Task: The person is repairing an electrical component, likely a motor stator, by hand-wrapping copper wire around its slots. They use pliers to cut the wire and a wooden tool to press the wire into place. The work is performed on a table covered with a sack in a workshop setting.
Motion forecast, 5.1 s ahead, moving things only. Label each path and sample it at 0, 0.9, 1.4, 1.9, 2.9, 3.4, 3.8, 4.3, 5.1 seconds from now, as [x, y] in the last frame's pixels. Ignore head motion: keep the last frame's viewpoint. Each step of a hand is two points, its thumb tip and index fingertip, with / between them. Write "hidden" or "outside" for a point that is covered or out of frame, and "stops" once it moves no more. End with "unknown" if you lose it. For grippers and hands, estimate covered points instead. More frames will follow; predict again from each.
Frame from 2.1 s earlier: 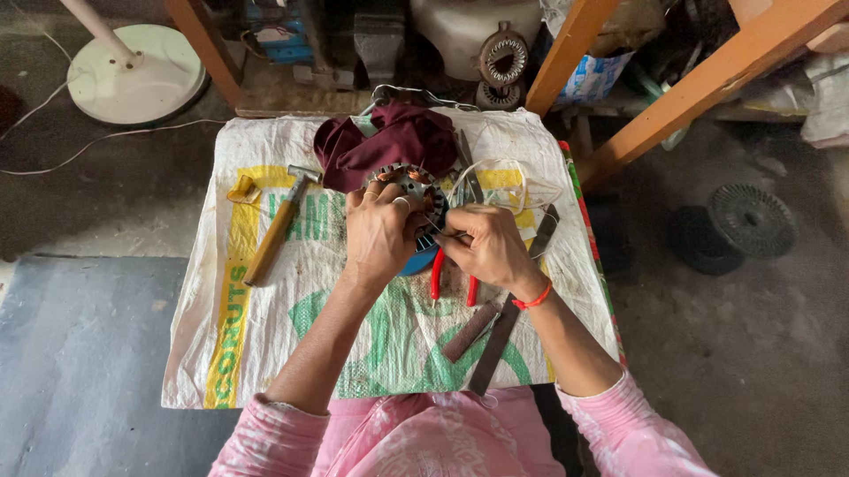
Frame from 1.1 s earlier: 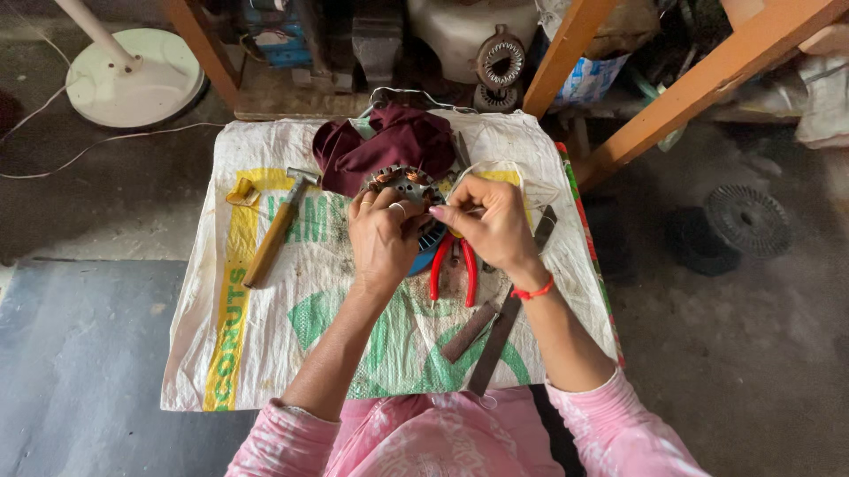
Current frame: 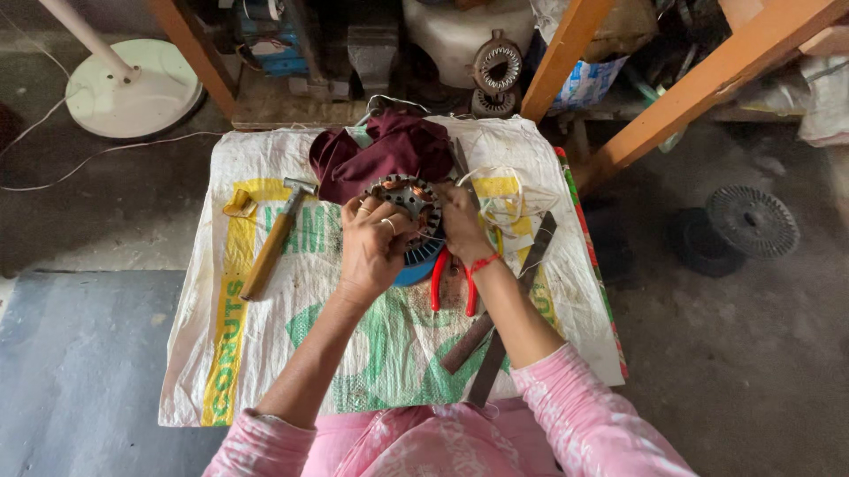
long white binding thread: [432, 238] [423, 248] [411, 281] [458, 273] [445, 274] [442, 272] [442, 268] [441, 267] [416, 246]
left hand: [404, 228]/[412, 231] [400, 234]/[400, 225] stops
right hand: [439, 194]/[433, 188] [428, 276]/[433, 249] [410, 344]/[412, 321] [509, 279]/[510, 271] [461, 264]/[471, 268] [455, 250]/[459, 254] [443, 249]/[449, 251] [436, 241]/[441, 233] [403, 210]/[409, 209]

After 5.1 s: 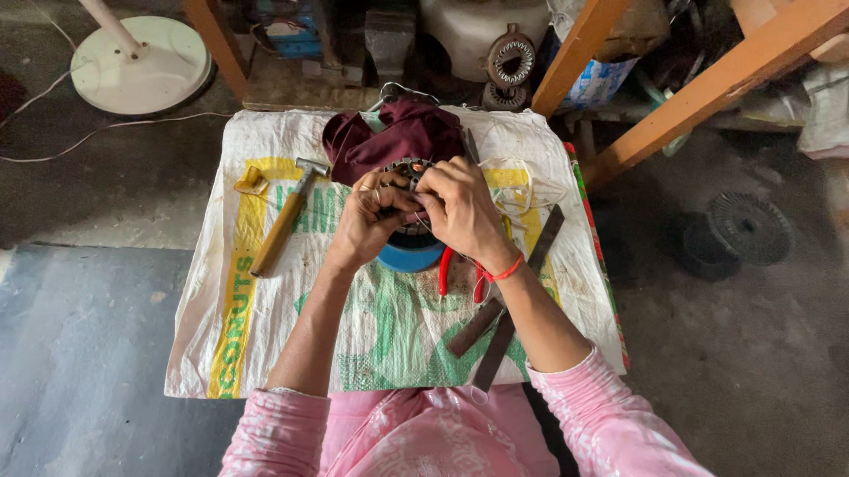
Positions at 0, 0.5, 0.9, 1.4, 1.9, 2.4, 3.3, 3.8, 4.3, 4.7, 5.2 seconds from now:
long white binding thread: [430, 231] [443, 236] [576, 204] [436, 235] [426, 223] [424, 224] [434, 221] [486, 211] [467, 216] [458, 218] [456, 226]
right hand: [418, 193]/[425, 193] [434, 131]/[437, 141] [830, 135]/[793, 160] [453, 217]/[446, 216] [438, 231]/[433, 216] [426, 228]/[431, 228] [430, 231]/[436, 231] [631, 187]/[582, 216] unknown

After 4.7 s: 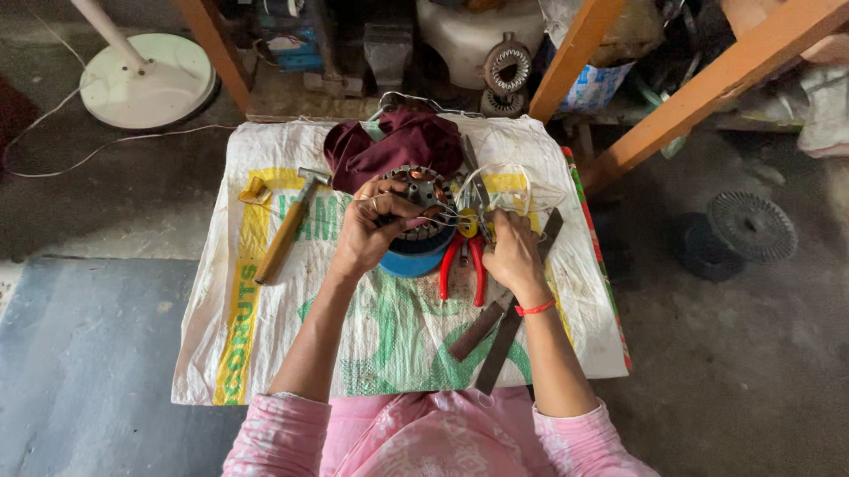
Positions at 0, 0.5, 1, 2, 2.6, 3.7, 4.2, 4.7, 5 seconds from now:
long white binding thread: [458, 221] [455, 228] [511, 294] [426, 229] [437, 223] [429, 230] [431, 228] [436, 224] [437, 224]
left hand: [416, 227]/[416, 213] [416, 227]/[419, 214] [417, 227]/[420, 213] [415, 226]/[416, 212] [420, 228]/[422, 214] [437, 233]/[433, 207] [438, 234]/[434, 207] [441, 231]/[431, 213] [438, 230]/[432, 220]
right hand: [494, 244]/[496, 219] [470, 248]/[470, 242] [593, 372]/[580, 374] [425, 240]/[425, 244] [464, 214]/[464, 242] [431, 251]/[434, 271] [458, 236]/[447, 257] [469, 202]/[465, 236] [464, 200]/[455, 229]

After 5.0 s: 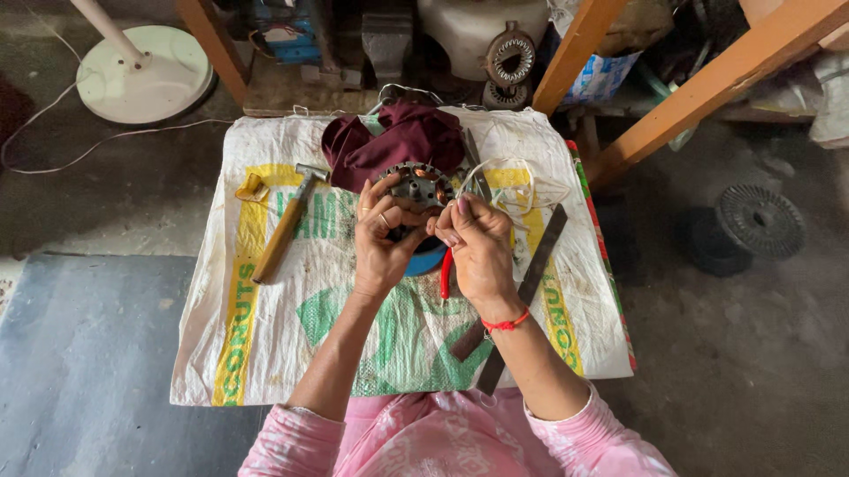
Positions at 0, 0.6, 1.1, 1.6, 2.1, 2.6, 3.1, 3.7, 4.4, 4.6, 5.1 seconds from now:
long white binding thread: [431, 224] [414, 265] [482, 306] [486, 300] [477, 304] [471, 266] [474, 262] [493, 240] [506, 250] [502, 248] [499, 270]
right hand: [458, 199]/[449, 229] [393, 317]/[412, 301] [515, 299]/[517, 275] [502, 291]/[503, 283] [470, 318]/[494, 309] [474, 315]/[487, 312] [493, 299]/[498, 303] [497, 216]/[499, 211] [528, 239]/[519, 232] [525, 242]/[523, 234] [529, 220]/[533, 216]

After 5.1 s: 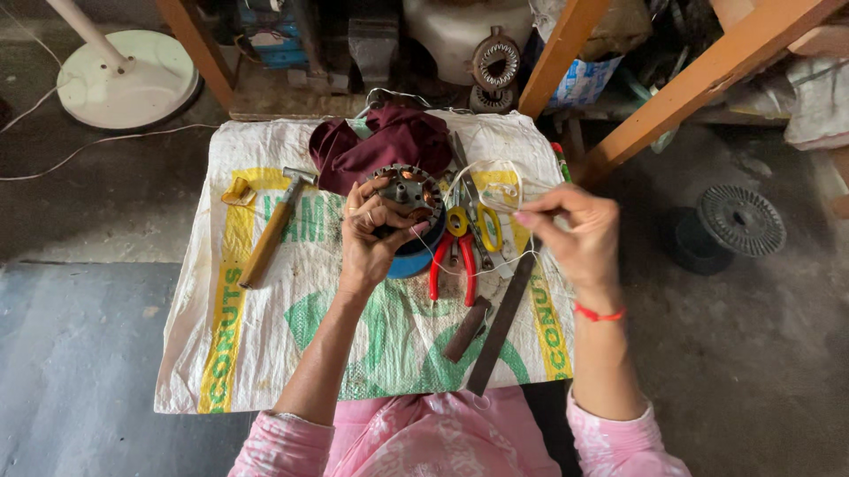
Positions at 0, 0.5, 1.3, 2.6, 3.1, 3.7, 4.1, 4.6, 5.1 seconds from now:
long white binding thread: [491, 269] [451, 269] [438, 241] [455, 255] [443, 241] [435, 245] [442, 242] [435, 240] [428, 236]
right hand: [520, 219]/[523, 215] [466, 225]/[471, 226] [449, 232]/[456, 235] [474, 238]/[476, 241] [460, 235]/[461, 243] [448, 235]/[453, 242] [458, 231]/[460, 236] [447, 228]/[450, 235] [437, 225]/[441, 230]

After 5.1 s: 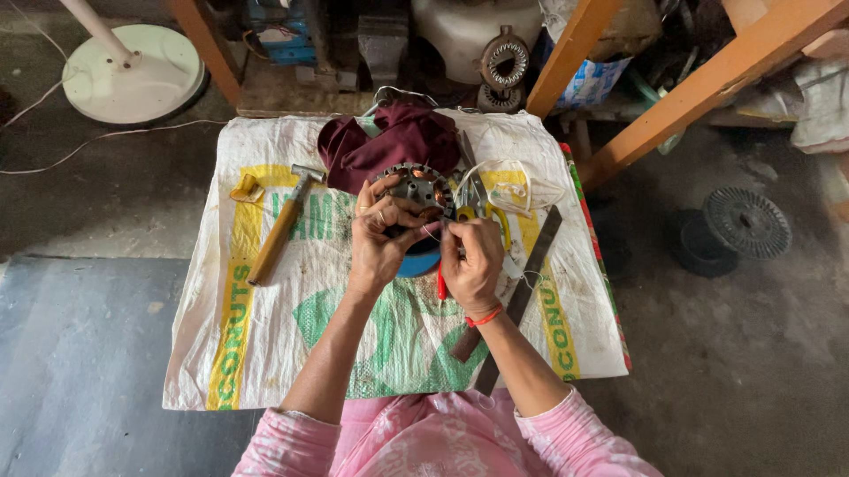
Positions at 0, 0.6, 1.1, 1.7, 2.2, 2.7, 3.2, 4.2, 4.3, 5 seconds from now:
long white binding thread: [436, 237] [437, 240] [438, 241] [471, 260] [467, 259] [456, 194] [461, 216] [428, 246] stops
right hand: [446, 227]/[450, 231] [456, 245]/[448, 232] [448, 231]/[451, 218] [447, 226]/[436, 184] [448, 226]/[431, 205] [497, 157]/[487, 119] [563, 167]/[564, 168] [436, 241]/[434, 238] [436, 242]/[432, 240] [441, 253]/[436, 245]

